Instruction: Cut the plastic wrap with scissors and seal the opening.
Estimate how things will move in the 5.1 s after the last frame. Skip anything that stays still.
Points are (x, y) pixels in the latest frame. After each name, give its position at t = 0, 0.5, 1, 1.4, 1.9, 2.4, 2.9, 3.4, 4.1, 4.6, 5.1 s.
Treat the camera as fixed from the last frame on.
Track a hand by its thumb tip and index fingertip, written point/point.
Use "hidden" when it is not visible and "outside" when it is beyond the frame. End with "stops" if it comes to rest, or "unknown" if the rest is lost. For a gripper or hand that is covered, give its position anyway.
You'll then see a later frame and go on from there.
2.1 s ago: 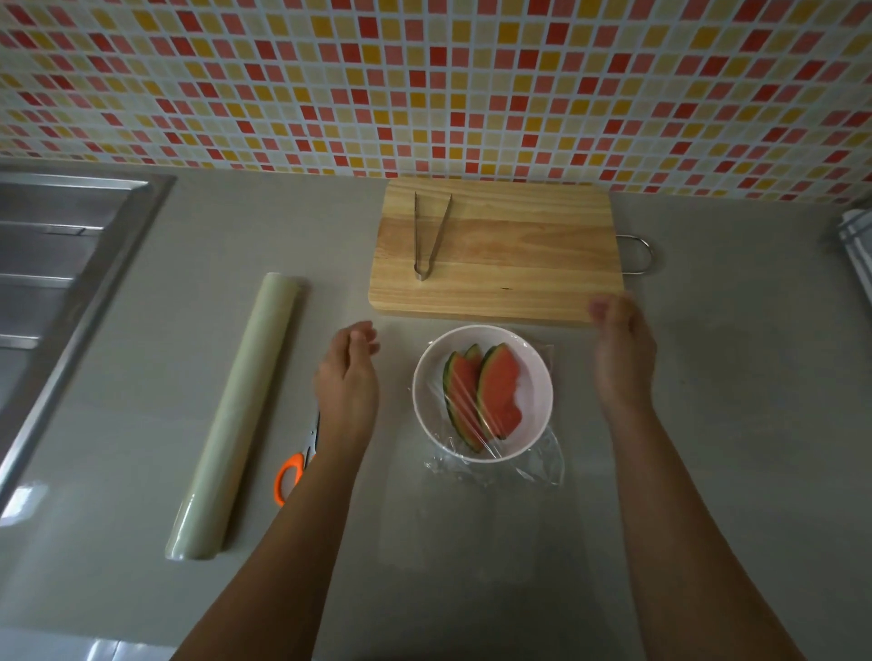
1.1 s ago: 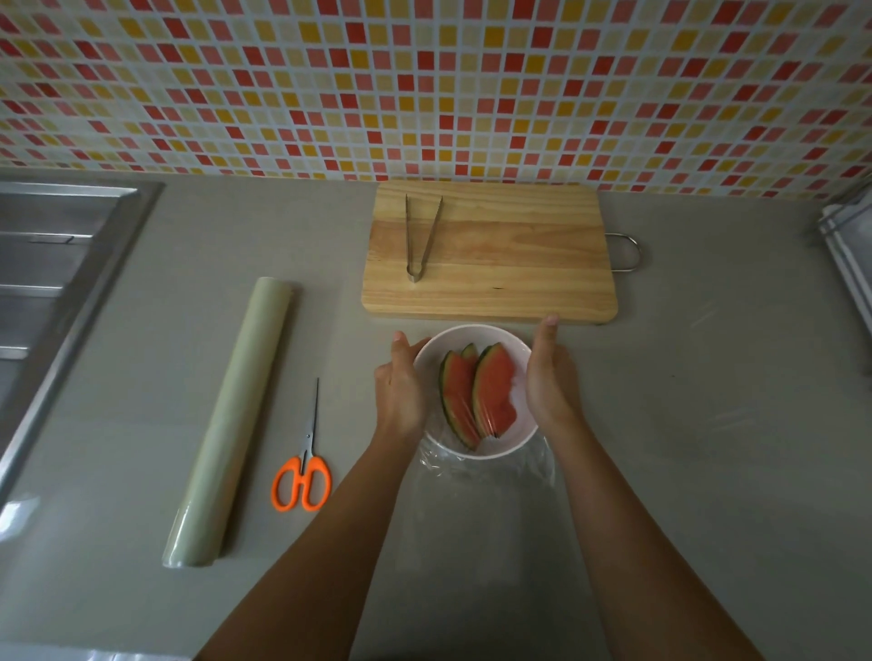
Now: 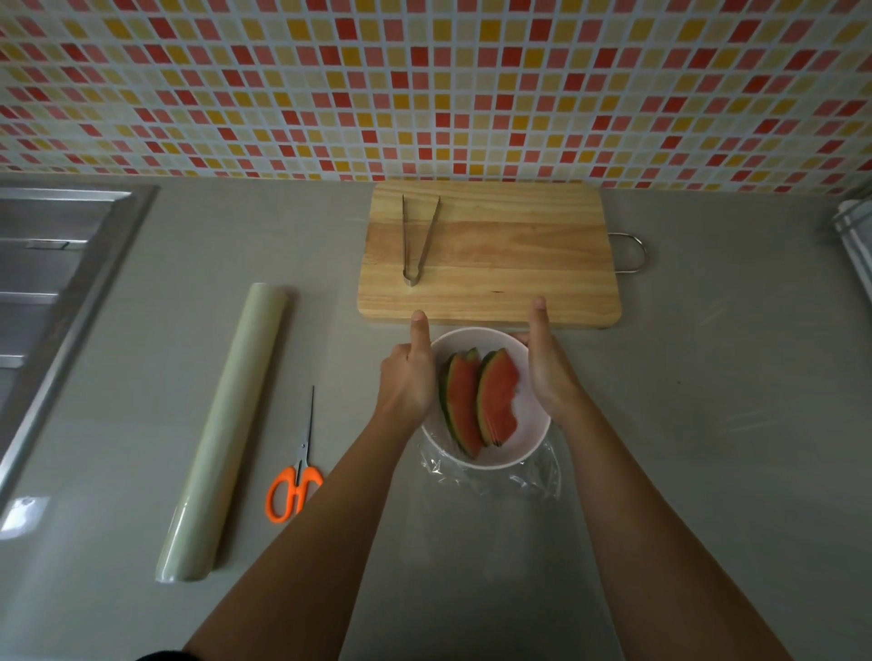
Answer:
pale pink bowl of watermelon slices: (484, 398) (483, 402) (484, 414) (485, 400) (478, 406) (476, 407) (466, 410) (474, 416) (477, 434) (468, 449) (471, 445)
sheet of clear plastic wrap: (488, 416) (486, 420) (486, 429) (488, 416) (480, 426) (478, 427) (477, 429) (480, 422) (481, 435) (470, 446) (474, 440)
left hand: (417, 312)/(436, 361) (399, 320)/(436, 365) (395, 328)/(449, 367) (394, 320)/(442, 363) (384, 327)/(424, 359) (362, 339)/(402, 374) (341, 365)/(394, 405) (362, 385)/(390, 406) (419, 348)/(456, 394) (458, 356)/(450, 387) (433, 344)/(445, 394)
right hand: (532, 293)/(504, 353) (541, 297)/(481, 356) (538, 295)/(519, 337) (536, 275)/(499, 339) (518, 298)/(494, 381) (528, 295)/(512, 357) (585, 298)/(545, 332) (553, 303)/(528, 305) (545, 393)/(535, 428) (530, 386)/(513, 423) (547, 395)/(510, 418)

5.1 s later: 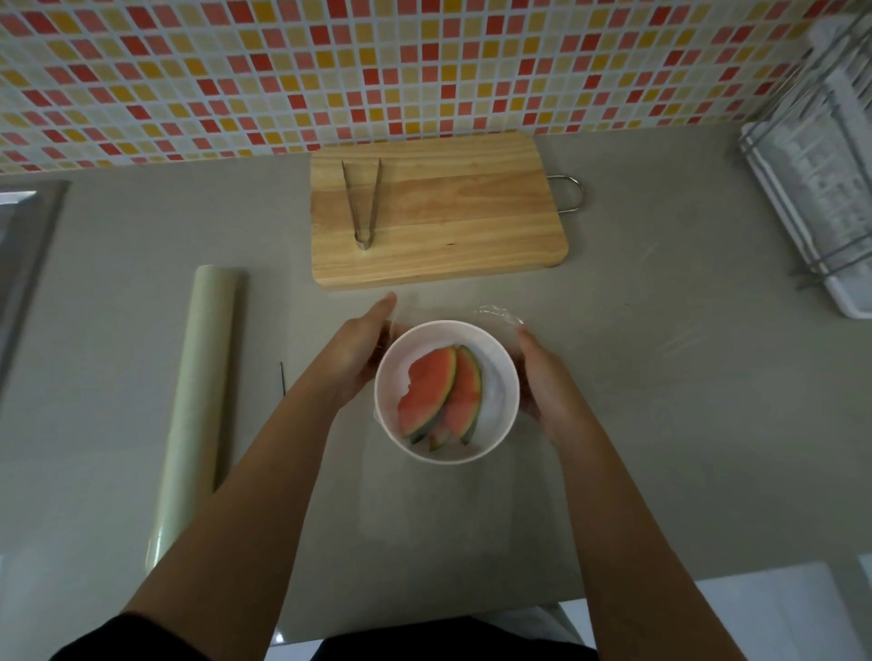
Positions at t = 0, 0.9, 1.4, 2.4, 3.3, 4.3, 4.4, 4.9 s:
left hand: (396, 298)/(416, 344) (394, 333)/(407, 326) (392, 349)/(403, 323) (362, 346)/(407, 339) (413, 308)/(454, 329) (363, 318)/(426, 352) (353, 343)/(415, 354) (349, 380)/(381, 380)
right hand: (511, 331)/(480, 360) (514, 351)/(510, 326) (515, 366)/(506, 327) (532, 318)/(462, 328) (518, 306)/(457, 322) (513, 309)/(474, 363) (515, 308)/(477, 366) (516, 330)/(487, 361)

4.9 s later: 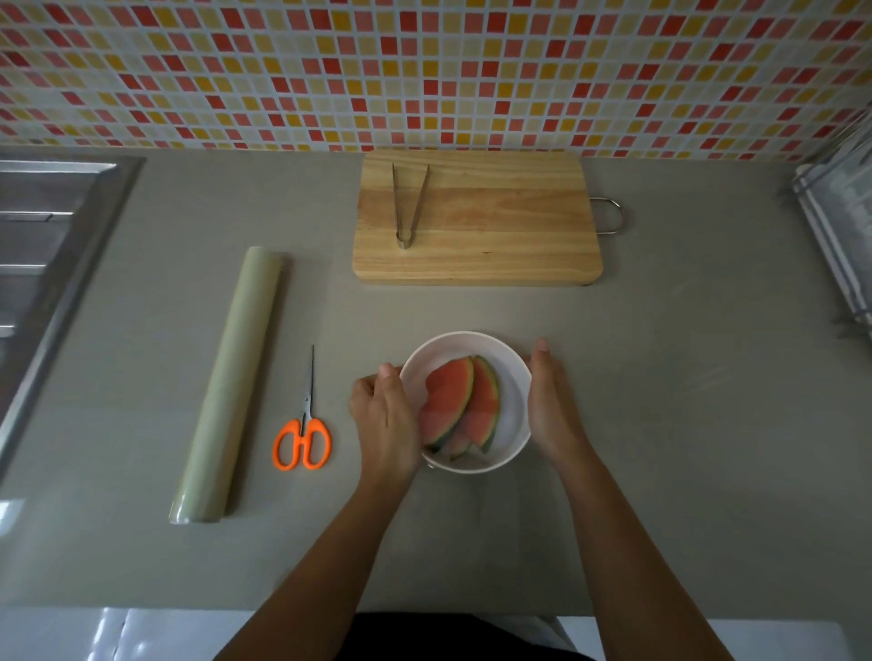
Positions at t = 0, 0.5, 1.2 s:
pale pink bowl of watermelon slices: (465, 402) (467, 387) (462, 313)
sheet of clear plastic wrap: (465, 402) (467, 387) (462, 313)
left hand: (376, 368)/(405, 373) (378, 353)/(428, 342) (381, 288)/(427, 285)
right hand: (543, 341)/(509, 369) (545, 361)/(507, 364) (540, 294)/(509, 301)

